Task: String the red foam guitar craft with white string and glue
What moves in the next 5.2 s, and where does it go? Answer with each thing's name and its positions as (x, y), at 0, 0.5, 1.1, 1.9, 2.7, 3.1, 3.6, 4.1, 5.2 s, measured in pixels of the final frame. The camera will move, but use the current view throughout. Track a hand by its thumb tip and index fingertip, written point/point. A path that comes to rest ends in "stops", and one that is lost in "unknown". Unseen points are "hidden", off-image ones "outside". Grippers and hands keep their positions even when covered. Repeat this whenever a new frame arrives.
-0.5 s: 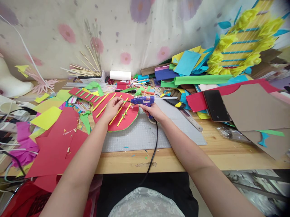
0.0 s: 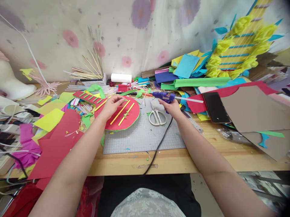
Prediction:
small green foam peg: (126, 99) (129, 99) (133, 99) (130, 101) (133, 102) (129, 109) stops
left hand: (126, 99)/(124, 100) (129, 102)/(130, 90) (134, 106)/(135, 89) (126, 101)/(128, 90) (123, 107)/(125, 103) stops
right hand: (158, 100)/(161, 104) (164, 108)/(174, 107) (135, 104)/(137, 98) (132, 106)/(135, 102) (138, 104)/(138, 103) (131, 111)/(131, 110) (131, 111)/(130, 111) stops

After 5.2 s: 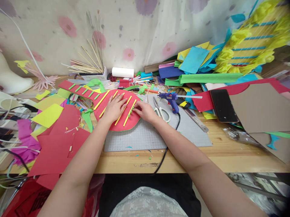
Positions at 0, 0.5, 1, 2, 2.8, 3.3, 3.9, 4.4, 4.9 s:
small green foam peg: hidden hidden hidden (144, 104) (135, 109) stops
right hand: (134, 110)/(134, 110) (143, 102)/(141, 99) (143, 99)/(140, 96) (152, 111)/(149, 110) (136, 110)/(133, 108) (135, 111)/(135, 108) stops

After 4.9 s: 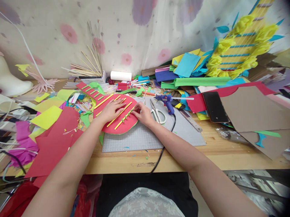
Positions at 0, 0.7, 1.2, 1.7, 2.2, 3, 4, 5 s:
blue hot glue gun: (166, 100) (166, 100) (166, 100) (166, 95) (152, 101) stops
small green foam peg: (131, 112) (135, 98) (128, 99) (130, 101) stops
left hand: (123, 109)/(126, 104) (137, 101)/(135, 99) (129, 99)/(126, 98) (131, 100)/(129, 102) stops
right hand: (131, 112)/(134, 109) (134, 101)/(135, 97) (158, 112)/(166, 115) (160, 99)/(162, 101) (147, 104)/(149, 111) stops

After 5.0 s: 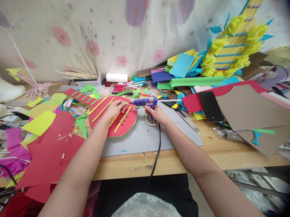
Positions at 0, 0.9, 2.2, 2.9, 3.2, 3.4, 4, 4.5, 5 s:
blue hot glue gun: (147, 103) (147, 103) (164, 100) stops
small green foam peg: (128, 104) (128, 103) (128, 103) (130, 103) (134, 99) (133, 100) (131, 104) (132, 103) (133, 109)
left hand: (127, 102)/(125, 106) (128, 102)/(125, 106) (129, 102)/(127, 106) (129, 105)/(132, 97) (132, 104)/(137, 95) (130, 103)/(135, 93) (129, 103)/(129, 95) (130, 100)/(128, 96) (120, 106)/(122, 102)
right hand: (143, 106)/(147, 113) (143, 106)/(147, 113) (160, 101)/(162, 104) (151, 108)/(157, 105) (134, 105)/(135, 99) (133, 105)/(134, 99) (130, 104)/(133, 104) (130, 105)/(131, 103) (133, 110)/(132, 109)

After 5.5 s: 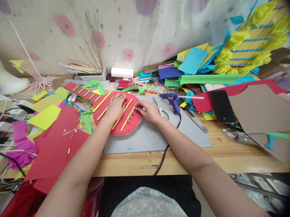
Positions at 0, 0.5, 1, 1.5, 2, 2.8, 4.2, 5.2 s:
red foam guitar: (116, 112) (116, 112) (117, 112) (117, 112) (117, 112) (117, 112) (115, 104) (127, 109)
right hand: (137, 108)/(135, 108) (136, 109)/(134, 109) (136, 109)/(135, 109) (137, 110)/(135, 109) (136, 110)/(134, 107) (170, 110)/(172, 113) (140, 105)/(137, 103) (147, 112)/(148, 111)

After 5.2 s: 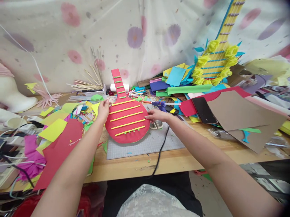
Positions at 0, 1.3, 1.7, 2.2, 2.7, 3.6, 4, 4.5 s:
blue hot glue gun: (161, 106) (161, 106) (160, 105) (147, 100) (143, 101) (140, 100) (140, 100) (150, 94)
left hand: (108, 100)/(109, 100) (101, 113)/(96, 108) (128, 111)/(130, 109) (127, 110)/(133, 110) unknown
right hand: (143, 119)/(144, 118) (161, 112)/(168, 113) (157, 110)/(160, 110) (147, 102)/(152, 106) (142, 102)/(149, 106) (141, 103)/(147, 103) (141, 103)/(146, 102) (149, 95)/(153, 100)

